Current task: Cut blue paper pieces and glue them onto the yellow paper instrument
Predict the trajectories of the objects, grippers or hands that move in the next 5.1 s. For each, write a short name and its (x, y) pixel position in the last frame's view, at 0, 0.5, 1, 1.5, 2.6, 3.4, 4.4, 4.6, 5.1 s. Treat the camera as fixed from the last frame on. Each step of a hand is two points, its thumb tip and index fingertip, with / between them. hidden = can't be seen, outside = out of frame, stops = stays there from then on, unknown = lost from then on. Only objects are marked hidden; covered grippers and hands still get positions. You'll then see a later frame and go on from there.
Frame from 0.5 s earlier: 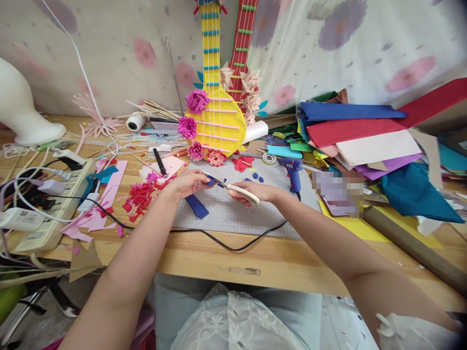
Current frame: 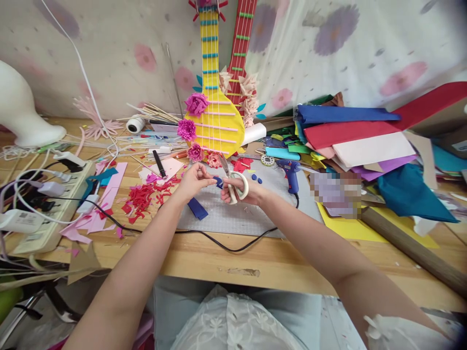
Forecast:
white-handled scissors: (231, 181) (232, 179) (238, 172) (238, 175) (234, 185) (235, 187) stops
small blue paper piece: (218, 181) (219, 181) (221, 178) (216, 171) (217, 171) (217, 173) (218, 181) stops
left hand: (217, 181)/(205, 173) (218, 185)/(207, 173) (222, 180)/(212, 180) (216, 172)/(201, 175) (216, 173)/(205, 176) (217, 176)/(204, 176) (216, 180)/(207, 177) stops
right hand: (220, 178)/(225, 186) (218, 180)/(222, 183) (227, 177)/(234, 175) (228, 178)/(235, 184) (224, 188)/(233, 193) (227, 191)/(237, 197) (229, 195)/(237, 203) (227, 197)/(237, 201) (227, 198)/(239, 201)

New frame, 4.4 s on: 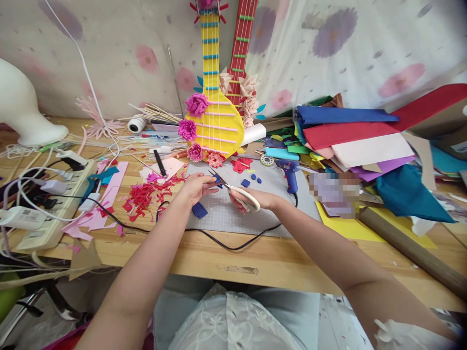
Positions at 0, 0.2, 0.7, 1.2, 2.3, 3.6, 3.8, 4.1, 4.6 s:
left hand: (216, 179)/(207, 176) (216, 180)/(207, 176) (214, 179)/(204, 175) (214, 179)/(203, 174) (216, 184)/(202, 175) stops

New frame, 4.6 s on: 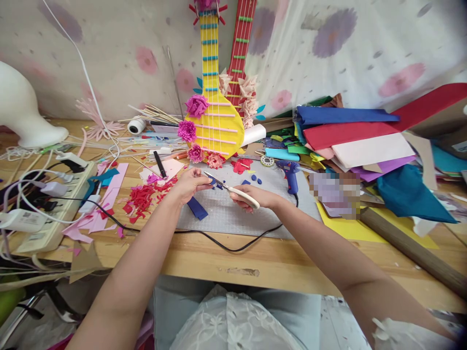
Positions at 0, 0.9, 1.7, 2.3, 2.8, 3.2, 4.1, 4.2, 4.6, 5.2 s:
white-handled scissors: (232, 190) (229, 180) (231, 170) (239, 169) (238, 171) (239, 187) stops
left hand: (212, 180)/(199, 175) (217, 180)/(204, 176) (220, 175)/(209, 177) (221, 176)/(205, 176) (218, 175)/(204, 174) (217, 173)/(206, 173) (216, 174)/(209, 172) (216, 174)/(209, 173) (216, 175)/(210, 173) (216, 179)/(213, 177)
right hand: (227, 198)/(238, 200) (217, 181)/(217, 177) (224, 175)/(230, 174) (223, 176)/(232, 173) (224, 175)/(233, 175) (232, 196)/(242, 202) (227, 195)/(238, 200) (228, 195)/(238, 200) (227, 196)/(237, 199) (231, 199)/(243, 205)

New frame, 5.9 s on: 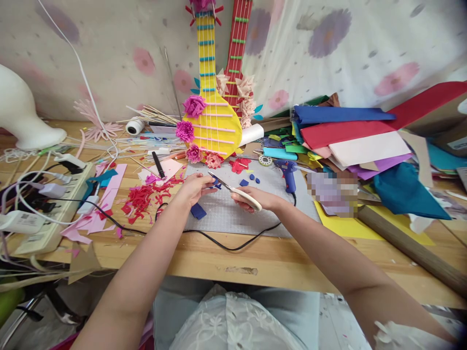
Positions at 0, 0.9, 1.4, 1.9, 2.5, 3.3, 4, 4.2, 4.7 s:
white-handled scissors: (235, 191) (232, 190) (231, 190) (244, 177) (255, 178) (265, 180) stops
small blue paper piece: (216, 181) (213, 179) (213, 179) (223, 184) (239, 187) (246, 175) stops
left hand: (215, 180)/(206, 176) (212, 178)/(199, 176) (212, 178)/(200, 177) (222, 184)/(209, 184) (240, 185)/(224, 181) (245, 177)/(243, 167) (242, 174)/(240, 169) (240, 175)/(237, 170) (243, 189)/(240, 177)
right hand: (229, 198)/(239, 202) (225, 198)/(236, 204) (226, 197)/(235, 202) (226, 185)/(235, 184) (238, 189)/(248, 185) (262, 189)/(265, 185) stops

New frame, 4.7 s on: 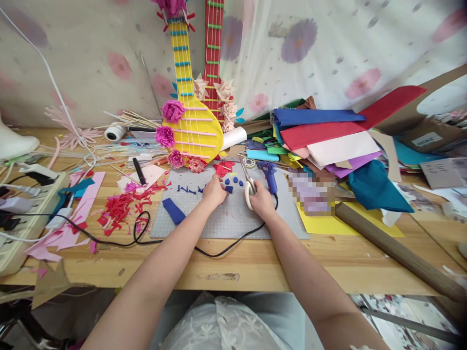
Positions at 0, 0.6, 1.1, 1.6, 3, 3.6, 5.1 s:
white-handled scissors: (247, 183) (244, 184) (235, 177) (231, 174) (215, 175) (221, 171) (209, 188)
small blue paper piece: (228, 190) (223, 191) (218, 190) (210, 184) (204, 185) (201, 187) (194, 177)
left hand: (227, 193)/(223, 181) (224, 194)/(225, 192) (211, 191)/(216, 191) (211, 187)/(207, 183) (205, 188)/(202, 184) (203, 186)/(199, 183) (194, 178)/(188, 179)
right hand: (246, 191)/(248, 187) (235, 197)/(239, 187) (221, 189)/(228, 183) (213, 183)/(223, 178) (204, 190)/(212, 179) (203, 183)/(215, 177) (199, 196)/(213, 198)

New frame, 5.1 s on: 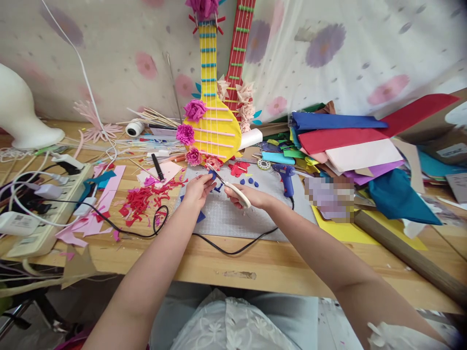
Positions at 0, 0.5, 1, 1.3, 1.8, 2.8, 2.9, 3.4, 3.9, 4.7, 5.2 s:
white-handled scissors: (230, 186) (229, 187) (228, 189) (227, 188) (227, 189) (227, 190) (227, 190) (224, 183) (234, 171) (231, 177) (229, 187)
small blue paper piece: (213, 174) (212, 177) (211, 179) (212, 180) (211, 181) (208, 184) (207, 185) (211, 182) (214, 178) (211, 174) (212, 171)
left hand: (213, 175)/(207, 176) (210, 177)/(208, 176) (209, 179)/(207, 176) (210, 179)/(210, 177) (210, 181)/(210, 178) (208, 184)/(203, 178) (207, 184)/(201, 178) (210, 183)/(197, 175) (212, 187)/(203, 176) (212, 176)/(199, 177) (212, 173)/(203, 175)

